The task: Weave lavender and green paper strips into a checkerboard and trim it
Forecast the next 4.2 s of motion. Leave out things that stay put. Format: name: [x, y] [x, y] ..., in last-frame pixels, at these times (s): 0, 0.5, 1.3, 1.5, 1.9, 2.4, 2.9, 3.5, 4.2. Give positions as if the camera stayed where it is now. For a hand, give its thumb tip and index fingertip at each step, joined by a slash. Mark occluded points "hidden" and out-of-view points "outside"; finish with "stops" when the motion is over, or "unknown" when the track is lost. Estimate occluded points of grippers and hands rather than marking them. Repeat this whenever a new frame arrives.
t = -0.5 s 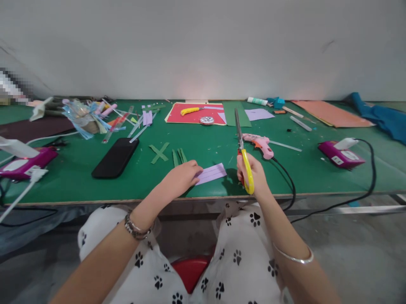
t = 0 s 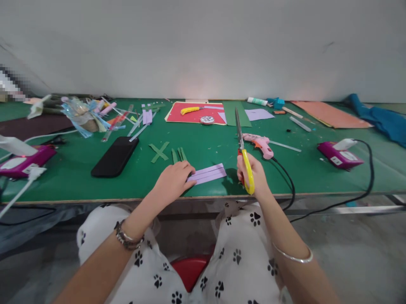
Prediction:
scissors with yellow and red handles: [243, 149] [243, 149] [244, 150] [243, 151] [247, 151] [250, 151] [251, 149] [234, 181] [232, 183]
woven lavender and green paper piece: [198, 176] [198, 176] [197, 178] [196, 178] [195, 178] [191, 175] [189, 170] [193, 167] [193, 169]
left hand: [194, 181]/[194, 174] [191, 180]/[191, 178] [203, 171]/[220, 170] [202, 174]/[224, 171] [206, 175]/[215, 174] [205, 162]/[204, 164] [196, 153]/[194, 158] [190, 152]/[192, 158] [189, 151]/[191, 157]
right hand: [233, 156]/[242, 167] [234, 156]/[243, 167] [235, 156]/[243, 167] [234, 157]/[243, 168] [238, 155]/[245, 168] [243, 154]/[246, 165] [243, 154]/[247, 165] [228, 193]/[243, 189] [233, 190]/[242, 190]

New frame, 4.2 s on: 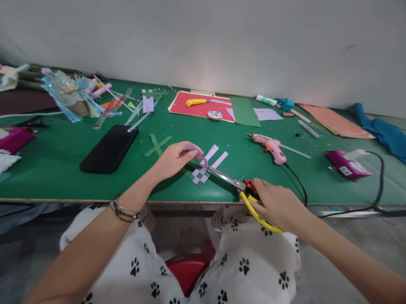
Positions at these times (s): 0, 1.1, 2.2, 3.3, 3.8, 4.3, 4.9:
left hand: [201, 151]/[201, 157] [201, 156]/[203, 162] [191, 183]/[200, 178] [197, 194]/[202, 178] stops

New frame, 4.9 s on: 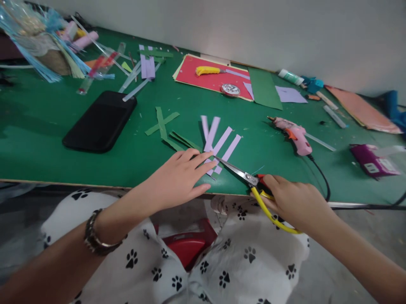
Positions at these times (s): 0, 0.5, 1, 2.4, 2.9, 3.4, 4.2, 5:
scissors with yellow and red handles: [254, 182] [269, 174] [265, 149] [289, 152] stops
woven lavender and green paper piece: [214, 163] [213, 161] [213, 161] [211, 157] [217, 154] [204, 177] [195, 153] [195, 140]
lavender paper offcuts: [209, 133] [209, 133] [201, 138] [134, 66] [132, 70] stops
left hand: [209, 185]/[214, 165] [212, 167]/[215, 150] [191, 134]/[198, 135] [136, 78]/[135, 66] [216, 201]/[221, 170] [189, 177]/[199, 186] [229, 141]/[188, 152] [212, 129]/[197, 144]
right hand: [252, 189]/[265, 189] [263, 180]/[275, 188] [261, 152]/[269, 155] [207, 171]/[203, 150] unknown

